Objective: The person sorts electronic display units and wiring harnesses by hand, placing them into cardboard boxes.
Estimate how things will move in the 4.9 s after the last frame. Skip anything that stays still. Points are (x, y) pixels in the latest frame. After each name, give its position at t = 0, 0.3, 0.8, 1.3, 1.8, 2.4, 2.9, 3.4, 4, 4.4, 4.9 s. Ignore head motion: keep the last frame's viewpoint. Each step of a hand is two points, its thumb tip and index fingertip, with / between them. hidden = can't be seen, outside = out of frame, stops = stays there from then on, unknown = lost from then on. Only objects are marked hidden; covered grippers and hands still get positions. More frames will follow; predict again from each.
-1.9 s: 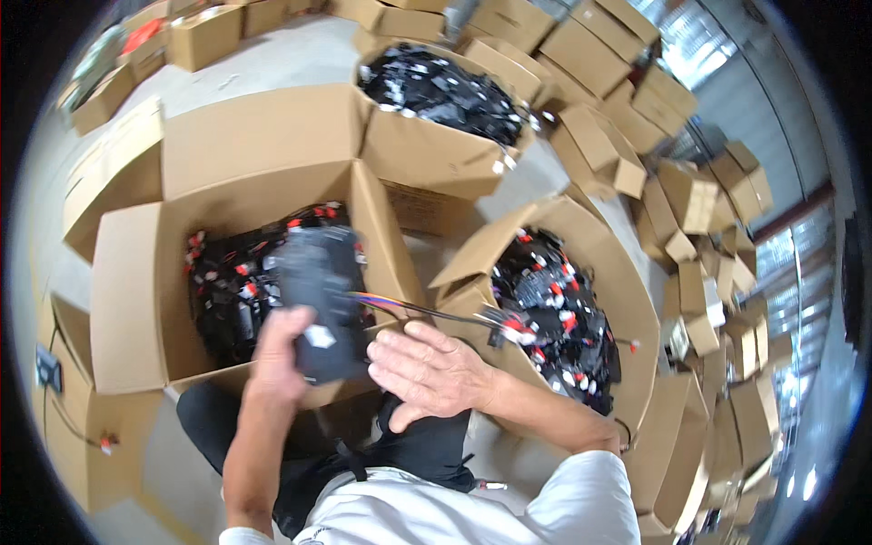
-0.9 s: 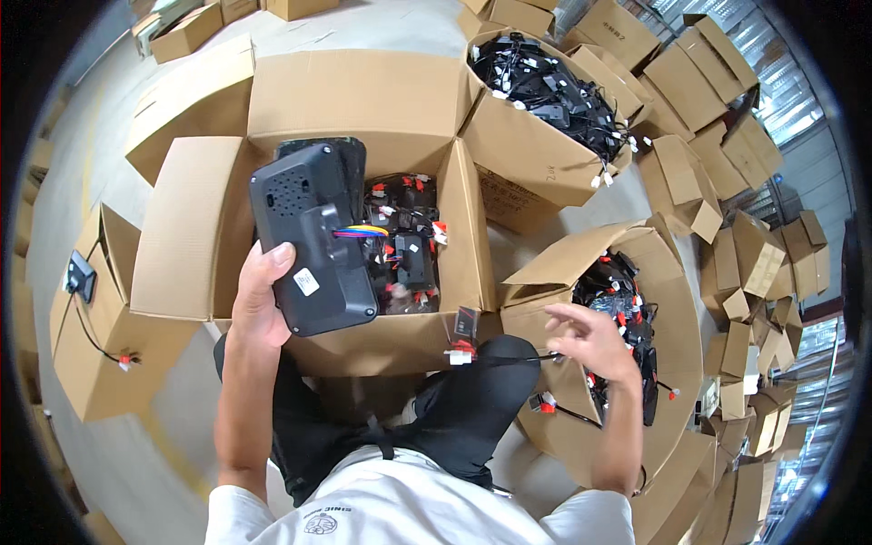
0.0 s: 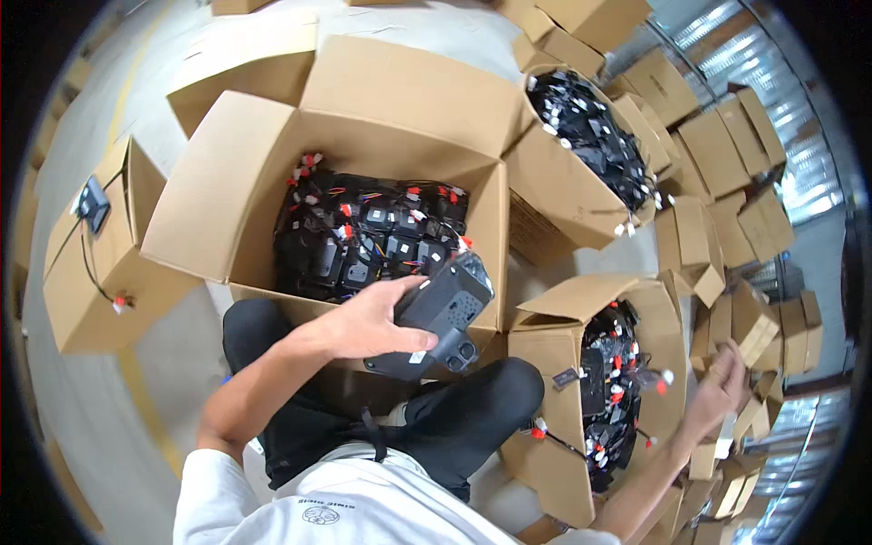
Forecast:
black display unit pair with wires: (433, 320) (452, 364) (421, 211) (356, 177) (353, 227) (314, 285) (293, 271) stops
black display unit with film-covered screen: hidden hidden hidden hidden hidden hidden hidden hidden (576, 316) (317, 141) (351, 237)
left hand: (431, 345)/(435, 295) (448, 385)/(452, 332) (395, 171)/(374, 158) (338, 146)/(335, 157) (228, 140)/(244, 141) (249, 146)/(259, 148) (277, 163)/(283, 160) (323, 183)/(324, 183) (578, 347)/(574, 320) (320, 139)/(333, 127) (340, 223)/(364, 219)
right hand: (705, 353)/(705, 339) (467, 318)/(474, 297) (529, 181)/(500, 164) (373, 181)/(431, 139) (378, 222)/(402, 186) (309, 303)/(309, 302) (301, 289)/(317, 282) (605, 359)/(619, 357) (589, 361)/(594, 345) (630, 386)/(626, 392) (682, 367)/(677, 363)

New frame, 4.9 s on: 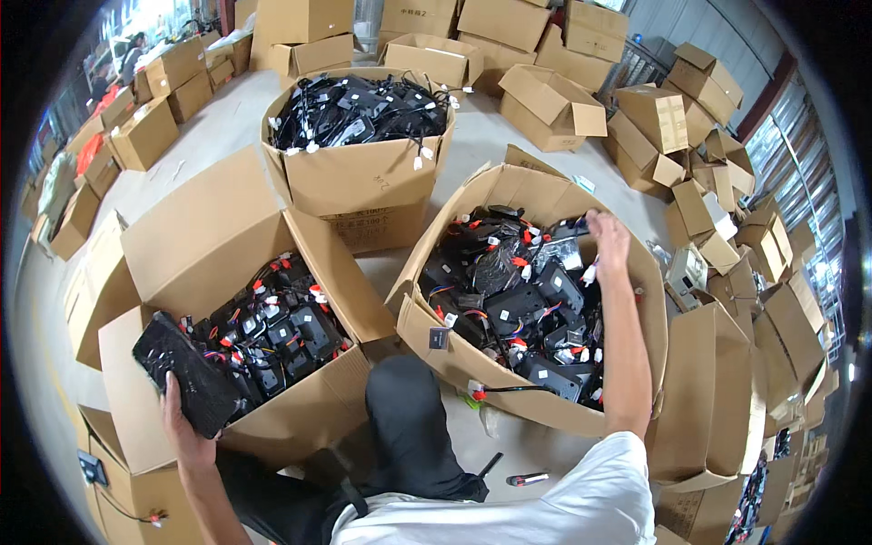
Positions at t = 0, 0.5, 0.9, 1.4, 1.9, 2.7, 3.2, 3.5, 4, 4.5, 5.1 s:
black display unit with film-covered screen: (188, 372) (342, 365) (298, 400) (245, 384) (252, 407) (235, 266) (294, 390) (304, 399) hidden hidden hidden
black display unit with white label: (561, 248) (332, 297) (269, 373) (286, 344) (258, 398) (237, 281) (294, 388) (304, 397) (284, 392) stops
black display unit with glossy screen: hidden hidden hidden hidden hidden hidden hidden hidden hidden (605, 290) (566, 268)
left hand: (171, 370)/(191, 353) (312, 350)/(343, 343) (249, 371)/(264, 348) (230, 386)/(244, 369) (267, 429)/(255, 385) (156, 339)/(171, 336) (156, 340)/(171, 335) (152, 340)/(168, 333) (177, 347)/(187, 343) (191, 363)/(198, 360) (247, 337)/(254, 335)
right hand: (599, 218)/(592, 219) (511, 250)/(492, 249) (345, 363)/(332, 336) (306, 337)/(303, 319) (271, 403)/(252, 358) (244, 289)/(250, 225) (293, 380)/(301, 377) (308, 392)/(315, 387) (247, 381)/(249, 358) (606, 302)/(620, 308) (573, 283)/(570, 274)

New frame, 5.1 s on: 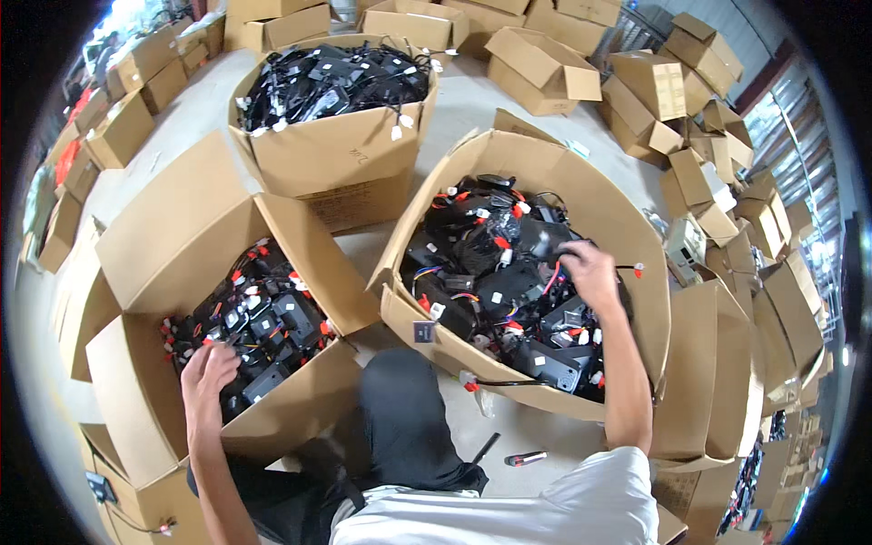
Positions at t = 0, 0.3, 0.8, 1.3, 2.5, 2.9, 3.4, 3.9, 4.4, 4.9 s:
black display unit with glossy screen: (552, 243) (415, 238) (175, 303) (116, 312) (126, 323) (247, 306) (325, 362) hidden hidden hidden
black display unit with white label: hidden hidden hidden (531, 222) (111, 357) (238, 318) (318, 360) (307, 357) stops
left hand: (214, 350)/(222, 345) (318, 310)/(297, 247) (167, 336)/(165, 303) (122, 349)/(124, 324) (132, 365)/(121, 331) (232, 389)/(233, 377) (247, 390)/(247, 371) (251, 392)/(247, 384) (193, 360)/(185, 366) (208, 334)/(196, 328)
right hand: (560, 259)/(557, 249) (486, 240)/(475, 215) (482, 252)/(502, 234) (555, 229)/(573, 211) (124, 339)/(141, 276) (247, 304)/(262, 278) (338, 349)/(333, 332) (246, 314)/(242, 281) (374, 326)/(364, 284) (364, 311)/(361, 288)

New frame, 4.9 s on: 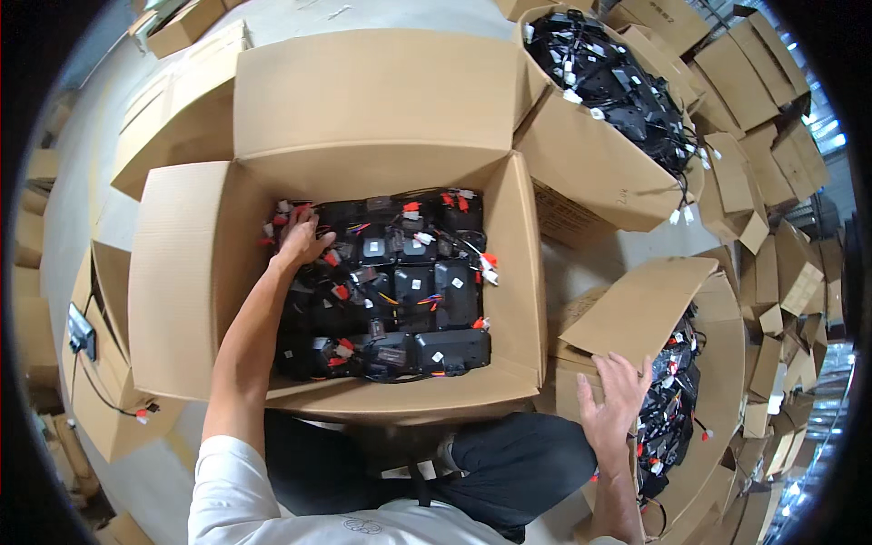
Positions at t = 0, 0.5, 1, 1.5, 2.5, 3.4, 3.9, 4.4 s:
black rectangular display unit: hidden hidden hidden hidden (736, 363) (709, 400) (709, 400) hidden
black display unit with red connector: hidden hidden hidden hidden hidden (520, 490) (250, 324) (269, 330)
black display unit with colored wires: hidden hidden hidden hidden hidden (706, 415) (629, 338) (814, 383)
left hand: (328, 234)/(314, 216) (465, 238)/(464, 211) (463, 234)/(455, 209) (401, 254)/(409, 224) (372, 342)/(377, 322) (428, 480)/(417, 437) (213, 382)/(211, 340) (249, 386)/(224, 342)
right hand: (583, 379)/(598, 360) (579, 379)/(591, 367) (569, 382)/(580, 369) (683, 371)/(687, 362) (746, 387)/(745, 379) (603, 500)/(622, 470) (619, 348)/(626, 344) (798, 407)/(799, 400)

